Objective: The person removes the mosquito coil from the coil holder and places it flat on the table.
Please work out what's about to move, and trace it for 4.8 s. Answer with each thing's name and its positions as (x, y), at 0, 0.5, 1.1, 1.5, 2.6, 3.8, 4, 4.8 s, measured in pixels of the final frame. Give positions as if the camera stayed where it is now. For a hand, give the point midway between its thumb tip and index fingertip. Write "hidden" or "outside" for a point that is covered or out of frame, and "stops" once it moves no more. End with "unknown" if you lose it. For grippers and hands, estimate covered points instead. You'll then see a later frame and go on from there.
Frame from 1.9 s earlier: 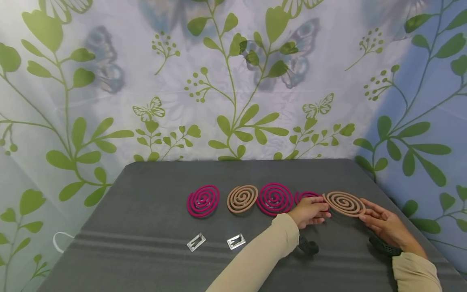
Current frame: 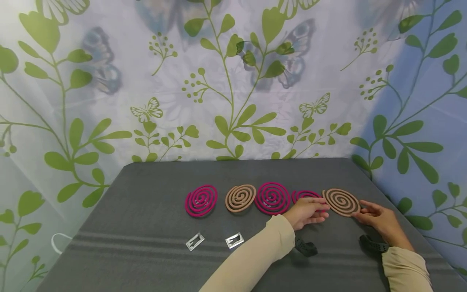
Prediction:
left hand: (332, 204) (333, 202) (329, 199) (325, 195) (284, 194) (260, 191) (260, 194) (261, 200)
right hand: (363, 207) (362, 205) (354, 199) (348, 193) (317, 190) (295, 192) (291, 195) (288, 202)

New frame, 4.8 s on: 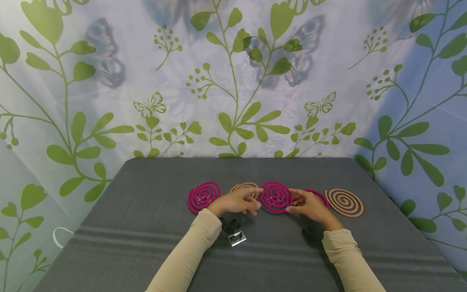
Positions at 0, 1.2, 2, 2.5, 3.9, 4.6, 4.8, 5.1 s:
pink spiral mosquito coil: (276, 197) (278, 194) (279, 186) (280, 182) (274, 196) (270, 216) (270, 219) (267, 222)
left hand: (265, 199) (264, 195) (266, 187) (268, 183) (263, 193) (257, 214) (256, 217) (254, 221)
right hand: (291, 201) (294, 197) (299, 190) (298, 185) (294, 198) (289, 215) (287, 218) (285, 222)

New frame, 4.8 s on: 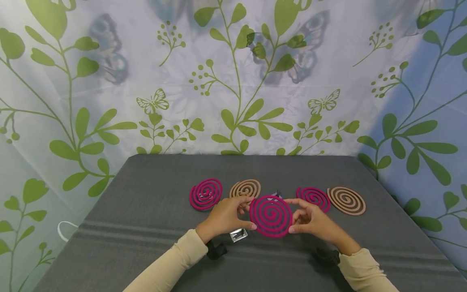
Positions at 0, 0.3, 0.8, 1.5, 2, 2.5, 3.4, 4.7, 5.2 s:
pink spiral mosquito coil: (271, 217) (269, 220) (268, 225) stops
left hand: (257, 214) (256, 218) (254, 224) (254, 227) (254, 226) (252, 221) (237, 197) (234, 200) (234, 199)
right hand: (289, 216) (287, 219) (287, 224) (285, 226) (286, 225) (285, 221) (273, 202) (260, 191) (261, 190)

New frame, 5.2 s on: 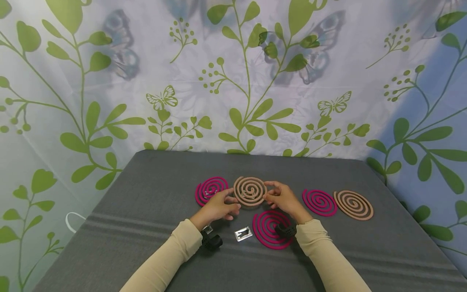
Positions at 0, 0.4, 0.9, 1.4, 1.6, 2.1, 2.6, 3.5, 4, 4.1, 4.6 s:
tan spiral mosquito coil: (250, 191) (251, 191) (253, 192) (257, 193) (260, 195) (264, 197) (272, 204) (288, 220) (298, 223) (301, 224) (310, 227)
left hand: (240, 199) (241, 196) (244, 194) (247, 195) (249, 196) (255, 198) (262, 204) (278, 219) (288, 222) (290, 223) (298, 226)
right hand: (267, 191) (269, 189) (270, 191) (275, 193) (277, 194) (282, 197) (290, 205) (305, 217) (315, 222) (318, 223) (328, 227)

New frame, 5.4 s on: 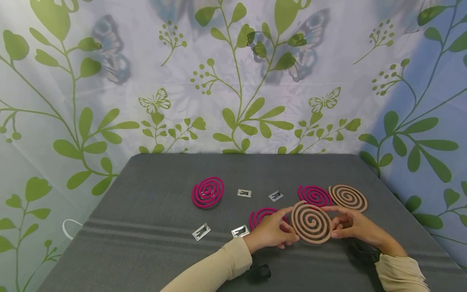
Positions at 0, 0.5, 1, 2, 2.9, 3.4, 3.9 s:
left hand: (300, 224) (300, 226) (300, 226) (299, 227) (291, 232) (268, 217) (247, 204)
right hand: (330, 222) (331, 222) (330, 223) (330, 223) (320, 210) (304, 211) (291, 209)

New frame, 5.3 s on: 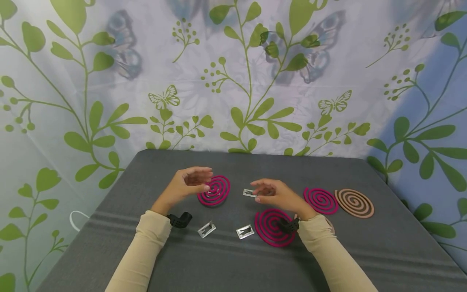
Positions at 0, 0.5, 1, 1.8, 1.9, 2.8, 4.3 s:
left hand: (213, 180) (206, 183) (203, 186) (200, 189) (200, 189) (200, 191) (202, 182)
right hand: (256, 193) (248, 190) (241, 187) (232, 183) (231, 184) (229, 188) (232, 180)

